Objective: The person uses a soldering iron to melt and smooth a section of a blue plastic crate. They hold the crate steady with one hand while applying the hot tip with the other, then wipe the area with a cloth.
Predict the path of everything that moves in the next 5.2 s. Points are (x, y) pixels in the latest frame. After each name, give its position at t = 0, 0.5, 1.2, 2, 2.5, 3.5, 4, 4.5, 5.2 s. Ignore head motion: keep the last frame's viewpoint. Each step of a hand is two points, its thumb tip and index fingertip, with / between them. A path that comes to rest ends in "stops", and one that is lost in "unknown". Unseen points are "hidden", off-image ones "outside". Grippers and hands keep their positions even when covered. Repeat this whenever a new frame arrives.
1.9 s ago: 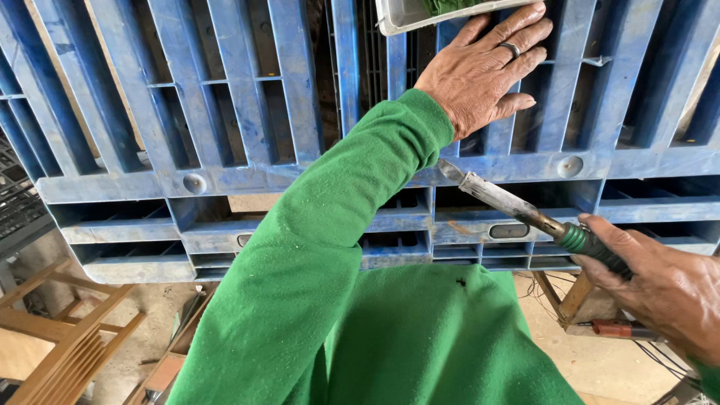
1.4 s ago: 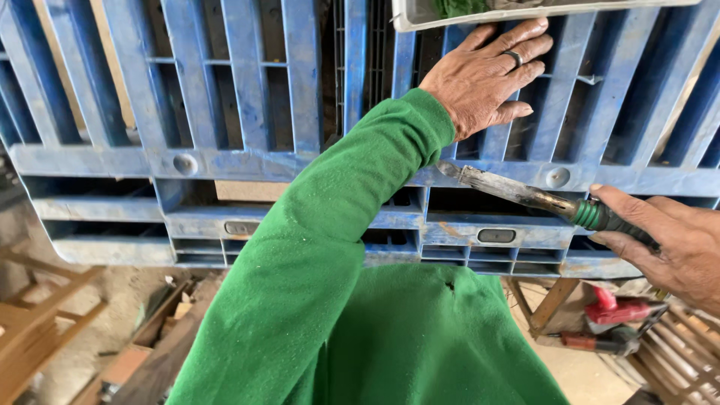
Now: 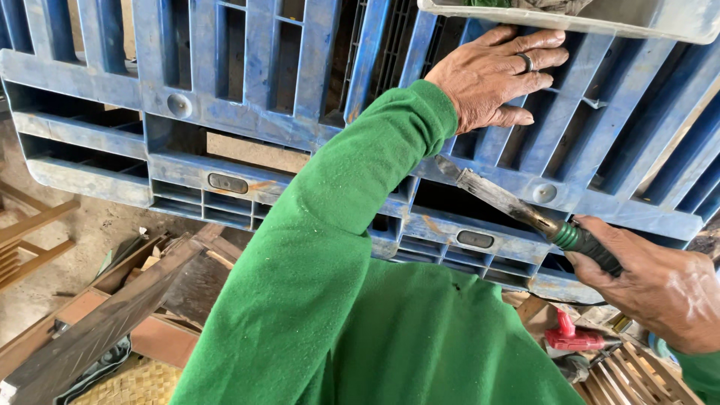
soldering iron with green and black handle: (543, 224) (547, 211) (549, 206) (548, 231) (543, 225) (549, 214) (554, 220) (546, 251) (537, 237)
left hand: (523, 127)/(544, 82) (525, 126)/(545, 80) (525, 123)/(543, 78) (523, 125)/(544, 80) (523, 124)/(543, 78) (524, 124)/(543, 82) (535, 113)/(554, 84) stops
right hand: (575, 255)/(576, 228) (583, 250)/(591, 205) (588, 246)/(590, 199) (576, 276)/(587, 229) (568, 264)/(577, 218) (585, 254)/(590, 209) (582, 261)/(593, 212) (568, 293)/(585, 251) (560, 278)/(573, 237)

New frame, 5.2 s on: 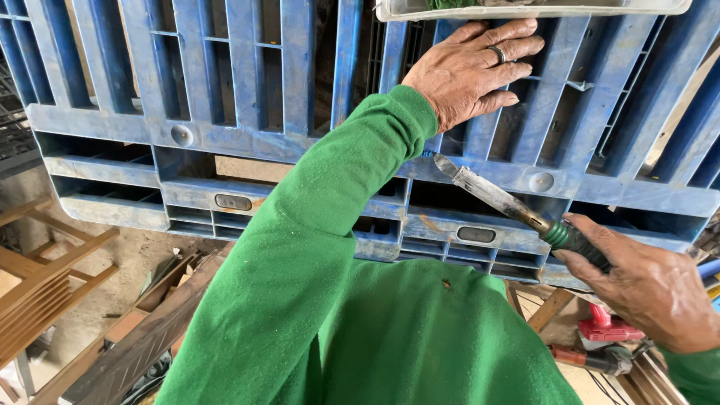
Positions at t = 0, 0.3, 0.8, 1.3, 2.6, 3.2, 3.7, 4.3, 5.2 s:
soldering iron with green and black handle: (534, 222) (551, 207) (553, 194) (557, 194) (527, 233) (539, 214) (545, 209) (496, 251) (482, 245)
left hand: (512, 100)/(526, 68) (511, 99)/(523, 66) (507, 99)/(520, 64) (507, 98)/(522, 65) (505, 104)/(525, 68) (504, 104)/(524, 67) (496, 92)/(526, 65) (485, 76)/(514, 61) (481, 82)/(508, 60)
right hand: (561, 260)/(571, 218) (583, 249)/(585, 204) (594, 228)/(590, 178) (597, 230)/(594, 178) (546, 271)/(559, 228) (566, 247)/(576, 205) (580, 242)/(586, 204) (511, 304)/(518, 275) (523, 291)/(516, 288)

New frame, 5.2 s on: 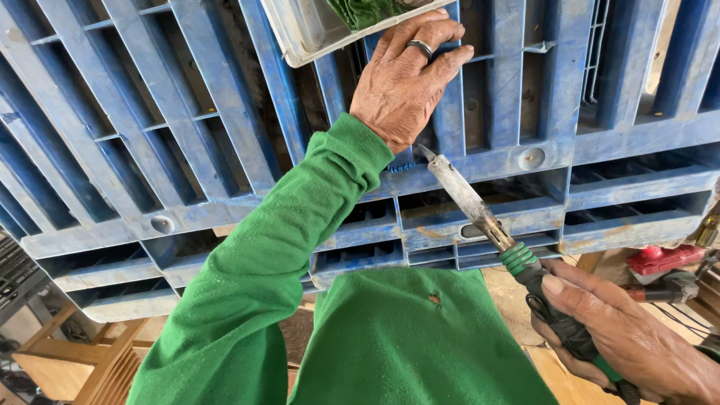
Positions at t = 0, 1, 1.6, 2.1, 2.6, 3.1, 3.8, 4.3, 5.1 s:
soldering iron with green and black handle: (499, 237) (505, 230) (506, 235) (504, 232) (503, 231) (505, 218) (547, 202) (538, 215) (518, 217)
left hand: (448, 76)/(470, 48) (444, 84)/(467, 45) (453, 70)/(471, 47) (451, 75)/(467, 51) (447, 74)/(462, 53) (443, 79)/(460, 58) (434, 80)/(452, 54) (441, 80)/(454, 57) (434, 82)/(450, 60)
right hand: (554, 283)/(548, 271) (561, 269)/(563, 321) (551, 275)/(549, 305) (550, 268)/(568, 325) (552, 264)/(572, 323) (562, 249)/(590, 309) (624, 239)/(602, 233) (609, 249)/(587, 252) (574, 240)/(593, 289)

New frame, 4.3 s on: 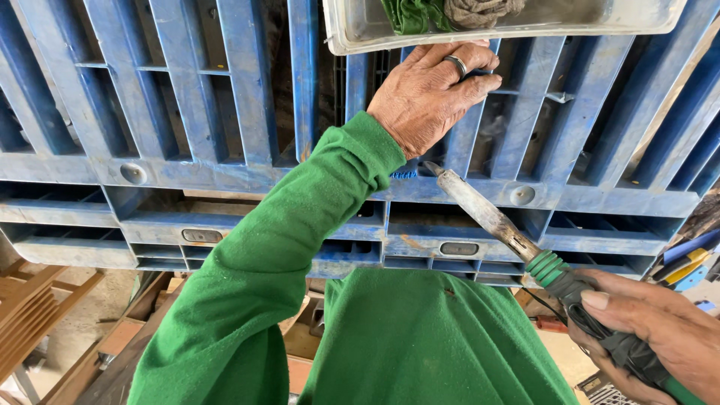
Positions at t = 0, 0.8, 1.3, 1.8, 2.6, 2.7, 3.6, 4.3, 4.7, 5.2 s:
soldering iron with green and black handle: (525, 249) (515, 248) (514, 246) (519, 259) (509, 253) (511, 251) (516, 252) (553, 237) (522, 226) (508, 220)
left hand: (475, 97)/(497, 78) (468, 97)/(492, 80) (470, 99)/(489, 81) (469, 102)/(491, 83) (468, 97)/(483, 78) (466, 97)/(481, 79) (464, 93)/(477, 76) (415, 126)/(425, 105) (413, 122)/(424, 97) (415, 123)/(424, 96)
right hand: (586, 295)/(561, 293) (566, 281)/(569, 329) (568, 276)/(567, 324) (580, 291)/(577, 333) (558, 280)/(554, 329) (559, 276)/(562, 323) (546, 310)/(546, 294) (612, 304)/(614, 239) (586, 292)/(583, 225) (567, 284)/(559, 222)

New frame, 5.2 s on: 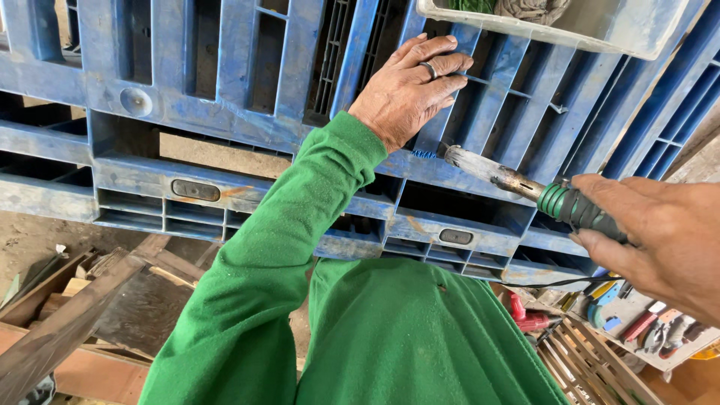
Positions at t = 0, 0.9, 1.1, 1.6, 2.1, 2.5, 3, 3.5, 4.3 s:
soldering iron with green and black handle: (529, 188) (532, 175) (533, 172) (537, 166) (538, 165) (530, 170) (532, 172) (533, 174) (496, 242)
left hand: (449, 103)/(466, 80) (449, 102)/(465, 78) (448, 102)/(465, 78) (449, 100)/(465, 78) (425, 103)/(453, 89) (402, 126)/(405, 105) (404, 128)/(407, 108) (406, 128)/(409, 106) (415, 132)/(401, 99)
right hand: (579, 237)/(572, 189) (588, 214)/(579, 167) (586, 209)/(582, 160) (594, 201)/(587, 153) (591, 200)/(584, 150) (587, 208)/(574, 157) (584, 213)/(576, 160) (592, 215)/(583, 163) (519, 297)/(506, 283)

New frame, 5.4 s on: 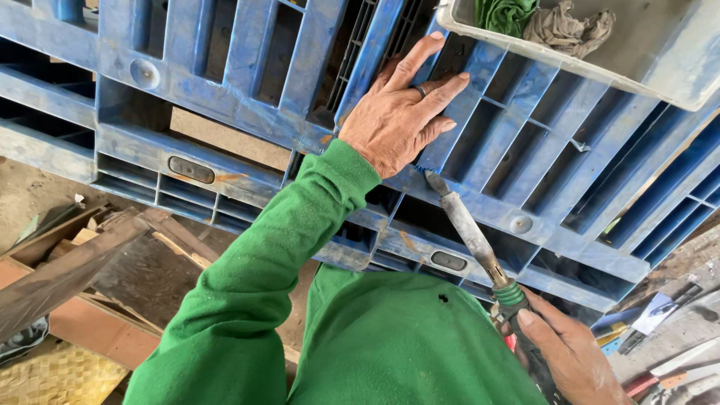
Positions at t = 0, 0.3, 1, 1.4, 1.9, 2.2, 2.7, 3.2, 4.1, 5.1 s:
soldering iron with green and black handle: (495, 271) (501, 261) (512, 259) (520, 261) (519, 260) (522, 260) (512, 261) (507, 259) (503, 257) (493, 272)
right hand: (523, 314)/(513, 292) (529, 309)/(526, 276) (546, 306)/(544, 268) (556, 309)/(553, 269) (549, 307)/(551, 265) (550, 311)/(556, 270) (537, 309)/(544, 263) (528, 305)/(535, 261) (525, 303)/(531, 259) (524, 321)/(524, 281)

